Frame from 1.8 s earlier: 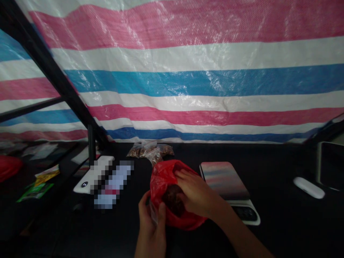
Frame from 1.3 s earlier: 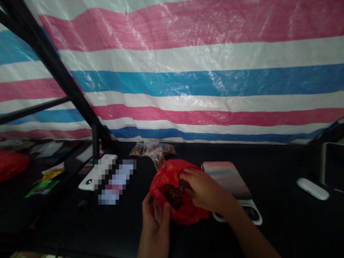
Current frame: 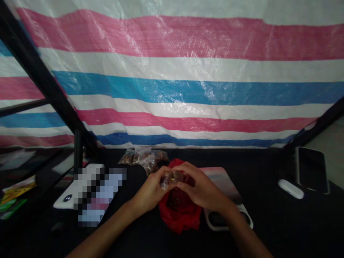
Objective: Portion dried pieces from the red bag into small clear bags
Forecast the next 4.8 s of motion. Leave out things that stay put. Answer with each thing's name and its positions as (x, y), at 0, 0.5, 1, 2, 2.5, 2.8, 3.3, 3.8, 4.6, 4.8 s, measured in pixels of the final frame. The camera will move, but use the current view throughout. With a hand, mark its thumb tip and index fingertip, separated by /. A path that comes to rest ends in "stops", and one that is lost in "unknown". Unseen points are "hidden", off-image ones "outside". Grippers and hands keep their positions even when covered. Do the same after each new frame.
red plastic bag: (180, 202) (180, 202) (180, 202) (179, 200) (175, 197) (172, 192) (172, 190) (171, 194) (172, 191) (175, 189)
small clear zip bag: (166, 181) (160, 185) (162, 188) (158, 183) (154, 179) (150, 176) (148, 174) (157, 183) (157, 183) (159, 184)
small clear scoop cup: (175, 177) (165, 185) (162, 186) (176, 186) (176, 184) (174, 184) (175, 182) (168, 179) (175, 189) (175, 189)
left hand: (176, 183)/(175, 178) (166, 189)/(170, 179) (167, 189)/(170, 189) (163, 187)/(161, 182) (161, 183)/(157, 181) (160, 178)/(155, 178) (161, 175)/(154, 177) (164, 182)/(164, 180) (165, 184)/(160, 181) (165, 194)/(164, 185)
right hand: (178, 184)/(171, 175) (168, 191)/(161, 184) (167, 189)/(157, 185) (184, 185)/(174, 180) (180, 189)/(171, 182) (179, 189)/(172, 181) (178, 187)/(172, 179) (170, 184)/(164, 174) (178, 192)/(171, 188) (181, 192)/(172, 188)

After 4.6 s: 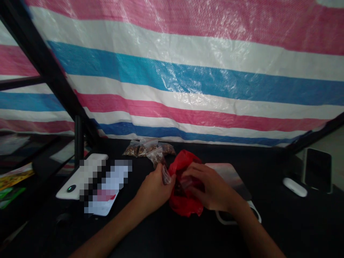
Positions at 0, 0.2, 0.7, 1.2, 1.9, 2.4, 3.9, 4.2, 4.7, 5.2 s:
red plastic bag: (185, 185) (186, 183) (184, 180) (186, 181) (186, 181) (184, 179) (184, 179) (187, 175) stops
small clear zip bag: (166, 176) (169, 177) (161, 171) (166, 173) (170, 177) (168, 179) (161, 172) (165, 172) (171, 177) (159, 171)
small clear scoop cup: (187, 183) (185, 183) (181, 177) (182, 170) (182, 168) (184, 174) (183, 179) (183, 169) (176, 173) (187, 171)
left hand: (175, 177)/(170, 175) (175, 187)/(174, 178) (172, 177)/(170, 170) (175, 175)/(171, 172) (176, 175)/(175, 176) (176, 189)/(169, 176) (171, 174)/(165, 170) (172, 174)/(169, 171) (175, 177)/(177, 171) (168, 168)/(162, 166)
right hand: (189, 186)/(182, 182) (191, 186)/(182, 182) (186, 183)/(179, 173) (186, 175)/(181, 167) (193, 172)/(180, 166) (196, 181)/(180, 172) (185, 184)/(181, 176) (186, 175)/(183, 168) (184, 178)/(174, 171) (195, 174)/(185, 171)

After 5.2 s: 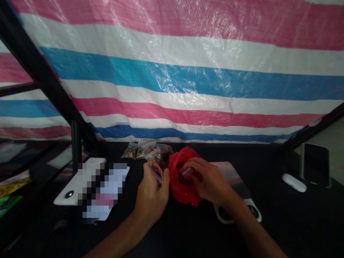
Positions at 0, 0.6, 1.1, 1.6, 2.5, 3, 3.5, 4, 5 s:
small clear zip bag: (157, 173) (160, 179) (159, 176) (162, 176) (166, 181) (162, 177) (158, 176) (155, 171) (162, 178)
small clear scoop cup: (186, 172) (186, 174) (184, 176) (182, 168) (178, 172) (193, 173) (187, 175) (182, 177) (180, 176)
left hand: (167, 170)/(160, 168) (171, 182)/(163, 177) (171, 182)/(165, 175) (170, 178)/(167, 174) (176, 179)/(174, 178) (174, 183)/(169, 176) (167, 178)/(166, 174) (164, 176)/(163, 171) (171, 180)/(171, 168)
right hand: (193, 174)/(183, 172) (193, 177)/(182, 171) (188, 181)/(181, 176) (189, 173)/(182, 168) (185, 175)/(175, 167) (199, 176)/(188, 175) (191, 173)/(181, 170) (185, 178)/(176, 173) (185, 180)/(179, 174)

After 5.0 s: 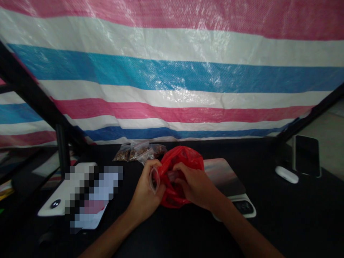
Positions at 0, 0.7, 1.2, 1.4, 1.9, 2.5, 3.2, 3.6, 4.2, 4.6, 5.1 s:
red plastic bag: (181, 176) (179, 175) (178, 176) (178, 178) (179, 181) (181, 182) (183, 180) (184, 172) (185, 170) (181, 170) (179, 170)
small clear zip bag: (154, 180) (151, 176) (154, 175) (154, 176) (156, 177) (156, 179) (156, 183) (149, 173) (156, 184) (159, 193) (156, 188)
small clear scoop cup: (174, 176) (174, 181) (176, 174) (172, 177) (174, 178) (176, 177) (182, 172) (185, 166) (184, 167) (180, 170) (181, 172)
left hand: (164, 181)/(163, 169) (159, 180)/(159, 166) (161, 177)/(159, 162) (162, 179)/(160, 164) (167, 185)/(163, 166) (170, 185)/(169, 172) (173, 185)/(168, 171) (160, 164)/(155, 163) (166, 182)/(163, 174) (164, 178)/(163, 172) (162, 173)/(158, 172)
right hand: (179, 180)/(173, 174) (182, 185)/(173, 181) (182, 177)/(175, 173) (177, 180)/(173, 175) (179, 182)/(173, 176) (181, 181)/(173, 173) (188, 177)/(179, 169) (188, 171)/(184, 163) (190, 172)/(183, 164) (187, 177)/(179, 170) (185, 180)/(177, 172)

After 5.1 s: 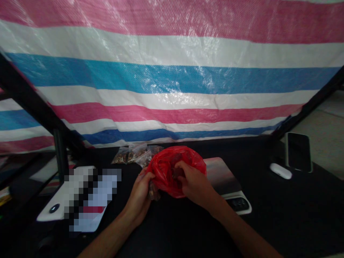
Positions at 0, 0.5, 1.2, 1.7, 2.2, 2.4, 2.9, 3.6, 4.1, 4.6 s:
red plastic bag: (176, 171) (176, 171) (172, 165) (175, 173) (175, 173) (175, 173) (175, 173) (171, 174) (172, 174) (171, 183)
small clear zip bag: (154, 189) (151, 190) (142, 174) (159, 180) (159, 183) (162, 200) (177, 210) (173, 202) (170, 199) (164, 190)
small clear scoop cup: (178, 173) (180, 168) (180, 163) (163, 177) (174, 163) (182, 160) (174, 166) (179, 179) (179, 179) (173, 175)
left hand: (159, 174)/(156, 173) (159, 174)/(155, 170) (155, 167)/(149, 161) (168, 180)/(162, 163) (166, 180)/(165, 166) (169, 193)/(172, 184) (178, 205)/(184, 194) (165, 197)/(173, 191) (166, 192)/(174, 182) (168, 190)/(169, 173)
right hand: (182, 180)/(175, 172) (187, 177)/(178, 167) (186, 169)/(179, 160) (171, 178)/(162, 171) (184, 166)/(173, 156) (189, 161)/(181, 155) (183, 165)/(175, 160) (190, 181)/(179, 177) (190, 185)/(175, 176) (184, 178)/(177, 167)

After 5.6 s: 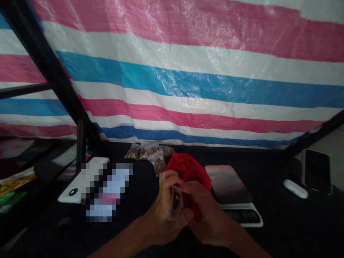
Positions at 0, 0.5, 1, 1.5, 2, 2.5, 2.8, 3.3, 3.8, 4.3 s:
small clear zip bag: (175, 203) (231, 172) (229, 183) (229, 183) (226, 182) (230, 182) (227, 182) (184, 177) (180, 185) (200, 157)
left hand: (189, 213)/(182, 182) (187, 200)/(194, 191) (184, 203)/(187, 208) (183, 204)/(184, 209) (178, 203)/(185, 208) (185, 199)/(195, 194) (187, 200)/(195, 191) (181, 182)/(186, 174) (176, 177)/(185, 179) (175, 175)/(176, 165)
right hand: (182, 213)/(176, 194) (236, 177)/(227, 169) (246, 175)/(233, 165) (247, 174)/(236, 169) (233, 185)/(221, 174) (227, 187)/(218, 175) (226, 182)/(219, 173) (185, 186)/(180, 169) (189, 176)/(186, 174) (208, 159)/(207, 160)

